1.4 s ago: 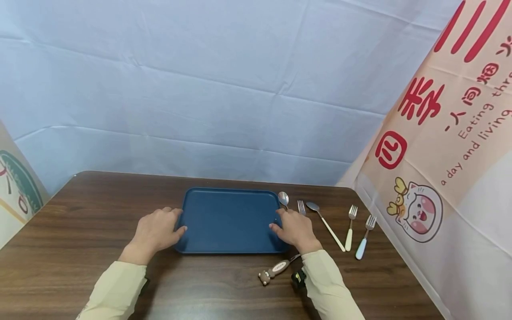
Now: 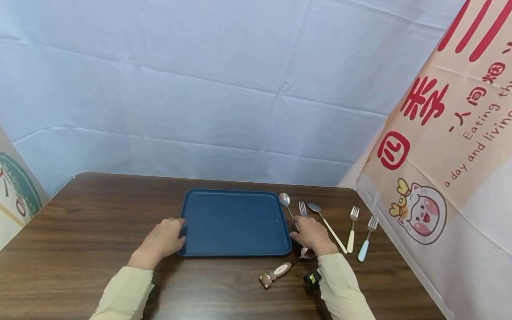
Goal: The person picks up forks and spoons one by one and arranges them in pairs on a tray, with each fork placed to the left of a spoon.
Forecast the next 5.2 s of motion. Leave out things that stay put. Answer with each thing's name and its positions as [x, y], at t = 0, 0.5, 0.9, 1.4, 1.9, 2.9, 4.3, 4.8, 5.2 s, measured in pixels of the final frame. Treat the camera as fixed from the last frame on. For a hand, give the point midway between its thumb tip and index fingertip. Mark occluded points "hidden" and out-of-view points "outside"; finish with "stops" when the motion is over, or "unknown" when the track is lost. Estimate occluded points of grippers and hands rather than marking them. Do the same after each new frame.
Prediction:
left hand: [191, 230] [185, 236] stops
right hand: [297, 227] [309, 229] [315, 231] [318, 233] [322, 239] [322, 238] [320, 235] [318, 236] [313, 235]

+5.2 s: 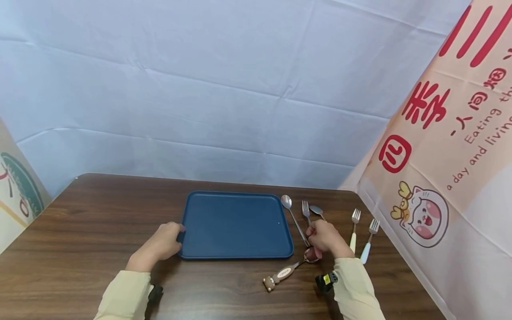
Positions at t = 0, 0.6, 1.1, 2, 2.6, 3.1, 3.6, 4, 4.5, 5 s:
pink-handled fork: [311, 229] [301, 228] [291, 226] [270, 226] [255, 226] [246, 226] [233, 226] [224, 224] [212, 225] [202, 224]
right hand: [316, 237] [304, 235] [295, 235] [273, 235] [257, 235] [248, 236] [236, 235] [226, 231] [214, 233] [204, 232]

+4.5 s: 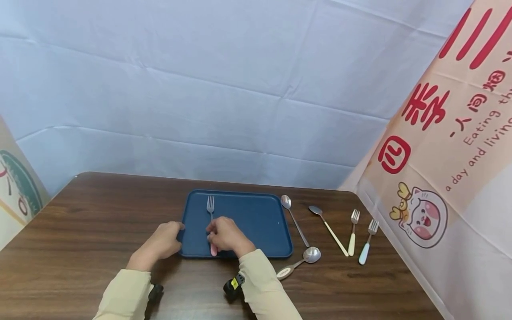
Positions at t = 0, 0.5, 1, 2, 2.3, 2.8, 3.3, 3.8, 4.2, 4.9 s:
pink-handled fork: [212, 225] [201, 223] [197, 222] stops
right hand: [214, 232] [203, 232] [197, 231] [198, 233] [197, 234] [196, 232] [202, 228] [207, 234] [208, 233] [216, 238]

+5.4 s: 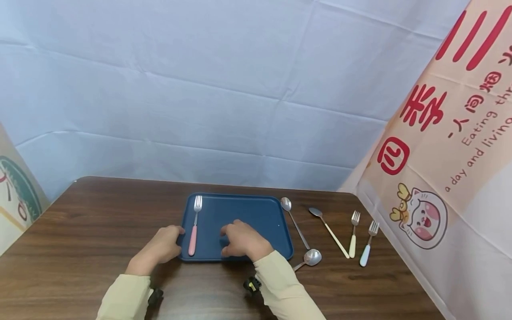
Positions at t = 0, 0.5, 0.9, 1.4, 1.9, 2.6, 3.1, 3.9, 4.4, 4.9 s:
right hand: [227, 244] [237, 246] [248, 251] [260, 256] [269, 261] [289, 258] [293, 264] [298, 269] [294, 270] [301, 272]

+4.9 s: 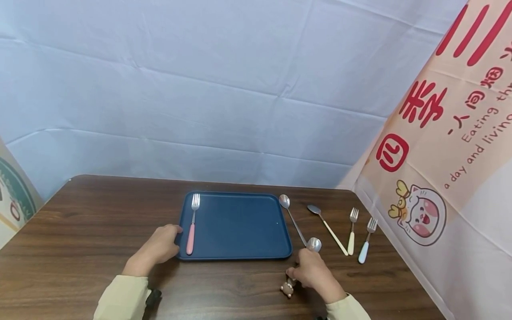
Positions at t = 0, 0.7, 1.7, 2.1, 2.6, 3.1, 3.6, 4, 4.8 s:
spoon with bear handle: [300, 267] [301, 263] [301, 251] [301, 251] [293, 247] [282, 242] [273, 238] [267, 233] [250, 230]
right hand: [300, 271] [302, 267] [302, 251] [301, 252] [293, 248] [283, 244] [273, 238] [267, 234] [250, 230]

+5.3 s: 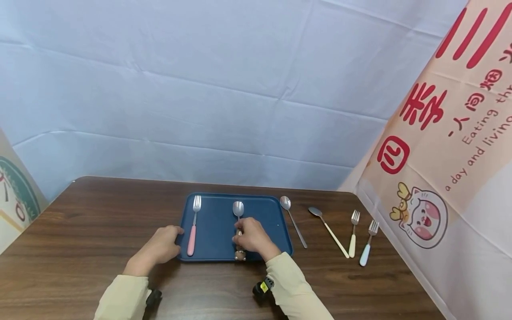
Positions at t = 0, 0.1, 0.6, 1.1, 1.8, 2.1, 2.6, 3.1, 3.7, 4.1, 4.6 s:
spoon with bear handle: [239, 231] [237, 231] [228, 230] [221, 227] [213, 226] stops
right hand: [240, 232] [237, 231] [228, 230] [222, 228] [213, 228] [208, 227] [209, 224] [212, 224] [212, 226] [211, 225] [210, 230]

